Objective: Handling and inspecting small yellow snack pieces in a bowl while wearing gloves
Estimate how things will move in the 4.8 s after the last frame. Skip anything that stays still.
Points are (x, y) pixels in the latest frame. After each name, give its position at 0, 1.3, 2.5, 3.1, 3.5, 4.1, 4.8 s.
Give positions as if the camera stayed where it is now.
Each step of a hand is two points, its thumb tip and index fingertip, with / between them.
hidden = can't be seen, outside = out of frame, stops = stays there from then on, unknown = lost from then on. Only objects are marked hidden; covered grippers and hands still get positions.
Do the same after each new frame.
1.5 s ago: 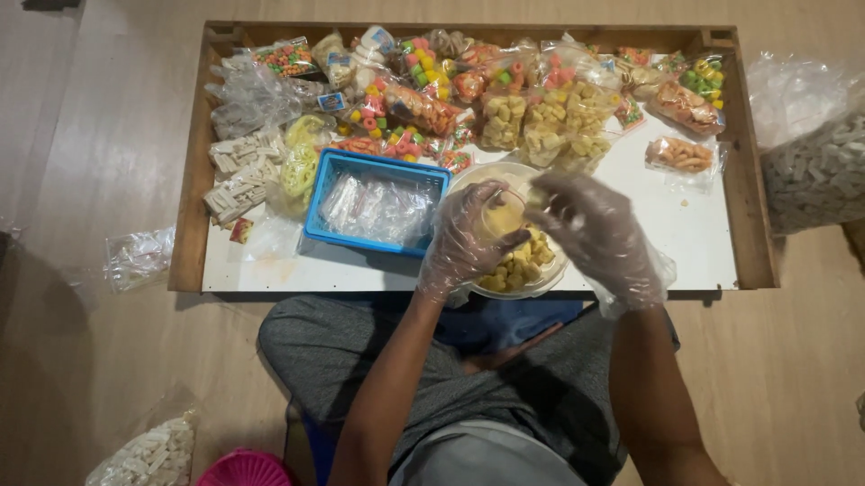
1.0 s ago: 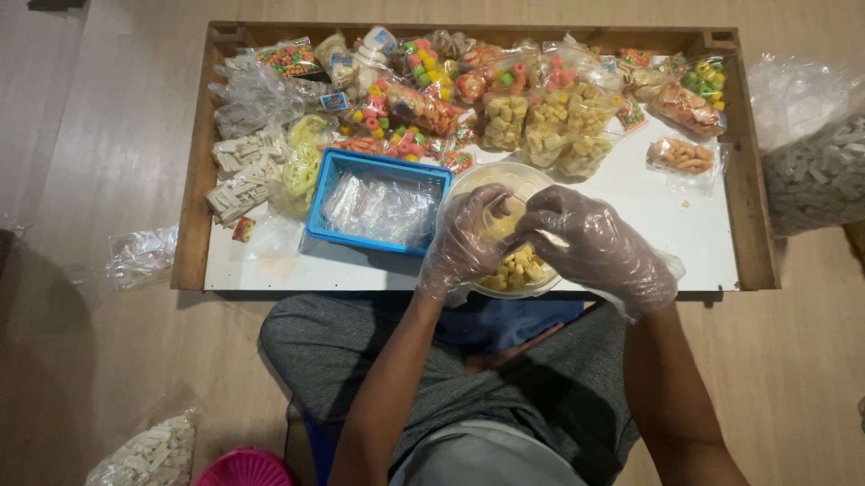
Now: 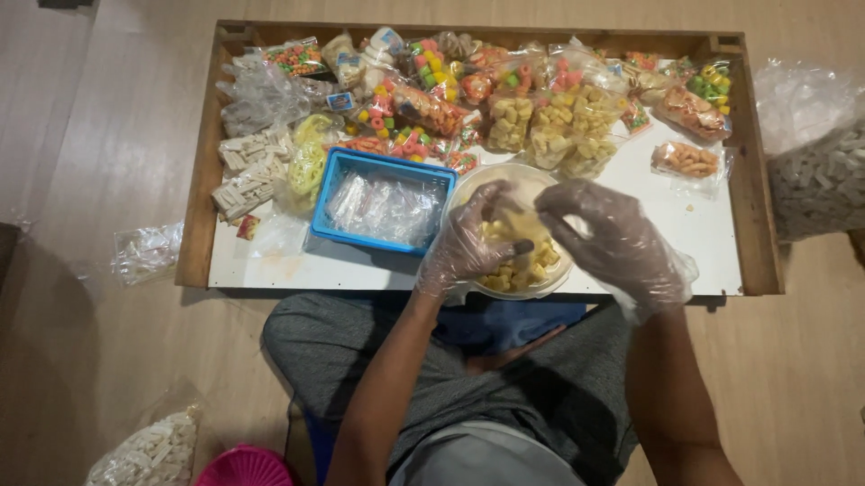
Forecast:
small clear plastic bag of yellow snack pieces: (508, 219) (497, 213) (487, 214) (503, 216) (497, 219) (518, 213) (504, 213)
left hand: (532, 252)/(508, 189) (533, 215)/(509, 170) (497, 206)/(491, 170) (533, 239)/(517, 188) (532, 244)/(510, 188) (536, 236)/(520, 209) (541, 239)/(514, 163)
right hand: (548, 217)/(538, 221) (506, 222)/(508, 218) (511, 245)/(514, 235) (527, 206)/(535, 189) (507, 238)/(506, 223) (554, 206)/(552, 208) (535, 210)/(531, 208)

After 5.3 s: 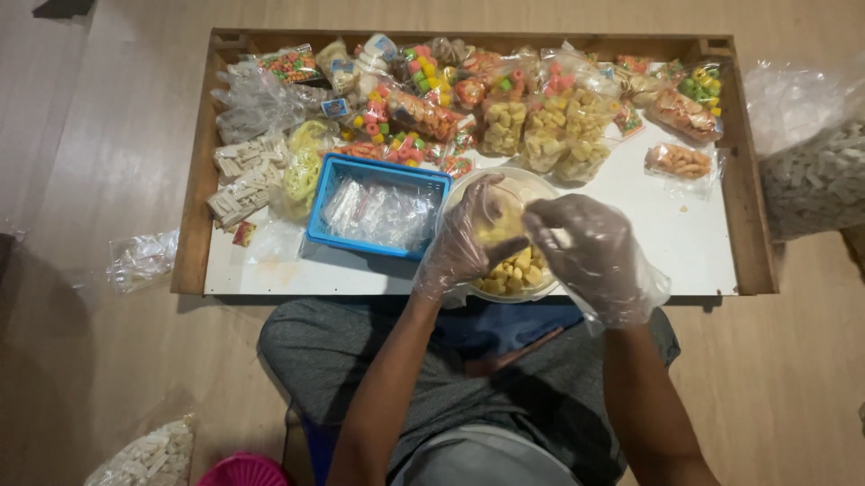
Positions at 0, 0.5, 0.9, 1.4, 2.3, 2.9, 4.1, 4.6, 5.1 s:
left hand: (525, 240)/(501, 170) (530, 218)/(490, 169) (517, 231)/(506, 186) (522, 235)/(510, 191) (519, 244)/(504, 183) (521, 231)/(511, 205) (525, 240)/(499, 183) (522, 236)/(502, 176) (526, 231)/(497, 171)
right hand: (521, 218)/(521, 217) (508, 247)/(505, 240) (502, 259)/(498, 247) (538, 199)/(538, 188) (512, 226)/(506, 220) (539, 220)/(537, 217) (537, 207)/(536, 203) (538, 193)/(535, 193) (507, 227)/(503, 207)

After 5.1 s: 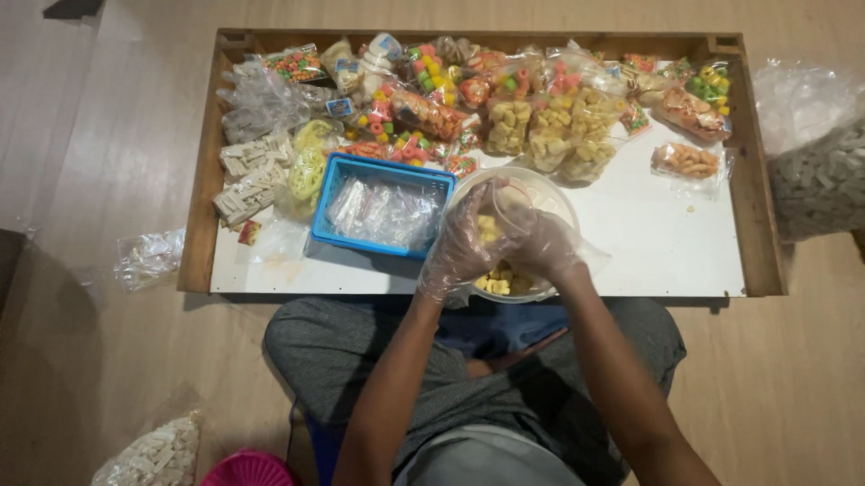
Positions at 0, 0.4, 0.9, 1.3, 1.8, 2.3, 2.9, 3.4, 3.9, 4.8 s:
left hand: (531, 231)/(501, 170) (529, 227)/(503, 176) (530, 228)/(503, 184) (526, 232)/(509, 180) (529, 232)/(511, 183) (529, 239)/(520, 200) (538, 260)/(509, 182) (532, 250)/(512, 201) (537, 251)/(519, 204) (533, 244)/(501, 170)
right hand: (511, 226)/(507, 206) (492, 241)/(502, 213) (497, 227)/(506, 220) (514, 235)/(511, 224) (532, 198)/(541, 171) (518, 214)/(517, 203) (525, 216)/(532, 209) (539, 216)/(531, 210) (538, 213)/(528, 202) (510, 220)/(508, 216)

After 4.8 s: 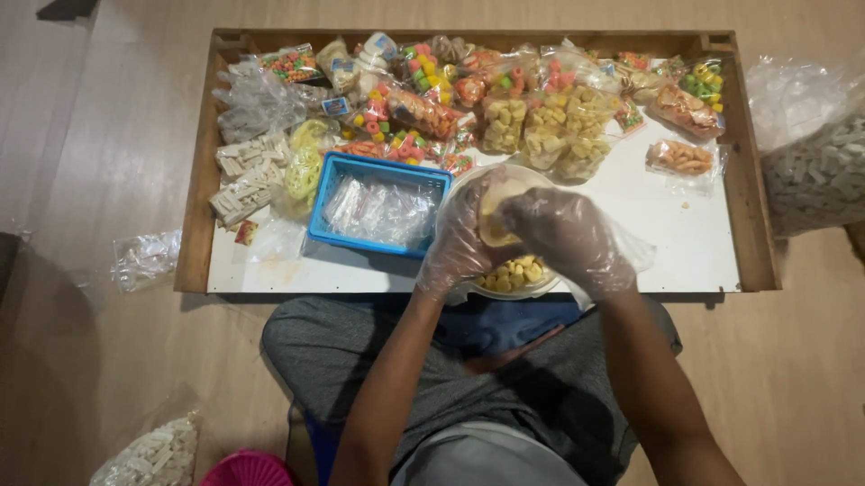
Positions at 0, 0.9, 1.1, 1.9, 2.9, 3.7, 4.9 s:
left hand: (529, 242)/(497, 169) (511, 217)/(490, 168) (522, 224)/(499, 175) (524, 233)/(501, 183) (521, 236)/(508, 208) (521, 212)/(501, 175) (530, 232)/(515, 184)
right hand: (506, 218)/(503, 214) (513, 231)/(517, 224) (512, 234)/(514, 232) (497, 229)/(501, 214) (536, 219)/(536, 221) (518, 211)/(515, 204) (501, 228)/(498, 225)

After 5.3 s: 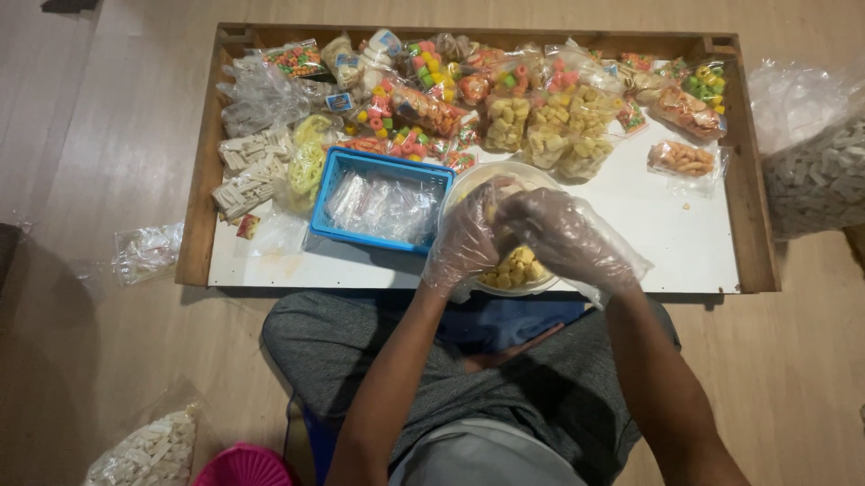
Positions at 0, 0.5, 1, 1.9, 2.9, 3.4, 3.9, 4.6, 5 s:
left hand: (518, 226)/(512, 175) (533, 235)/(506, 178) (534, 238)/(514, 178) (540, 222)/(504, 178) (532, 236)/(518, 188) (532, 233)/(526, 199) (525, 219)/(517, 189) (523, 221)/(513, 187) (525, 226)/(509, 184)
right hand: (503, 236)/(494, 223) (530, 207)/(526, 199) (516, 220)/(509, 212) (488, 254)/(496, 239) (546, 197)/(551, 186) (532, 208)/(524, 194) (500, 259)/(517, 249) (496, 260)/(509, 253) (499, 260)/(508, 254)

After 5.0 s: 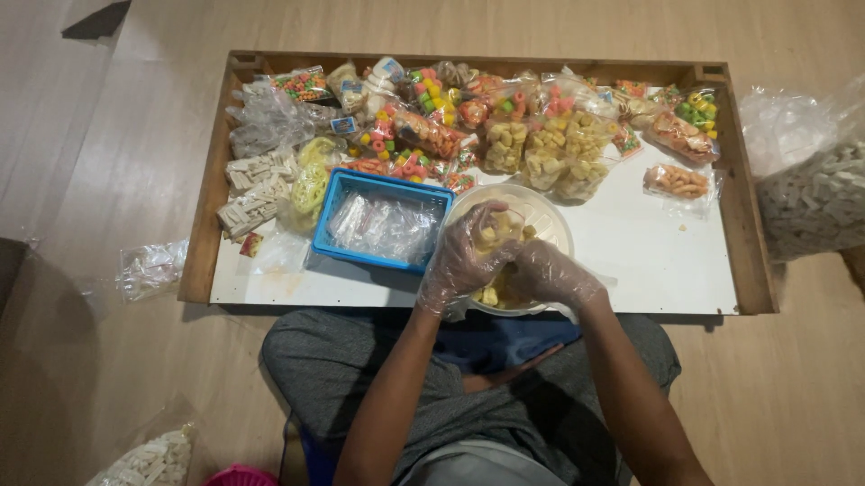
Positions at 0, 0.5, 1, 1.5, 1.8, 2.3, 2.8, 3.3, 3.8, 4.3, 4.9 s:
left hand: (523, 247)/(508, 205) (525, 247)/(512, 212) (520, 235)/(508, 208) (528, 248)/(511, 213) (525, 245)/(510, 212) (520, 249)/(509, 217) (529, 251)/(511, 220) (517, 251)/(508, 213) (527, 257)/(513, 213) (527, 251)/(500, 211) (523, 239)/(498, 229)
right hand: (499, 278)/(508, 273) (541, 210)/(544, 202) (535, 221)/(538, 200) (506, 280)/(512, 263) (486, 289)/(503, 271) (507, 259)/(505, 247) (510, 239)/(508, 217) (497, 252)/(494, 241) (514, 240)/(512, 231) (525, 232)/(520, 221) (519, 232)/(521, 227)

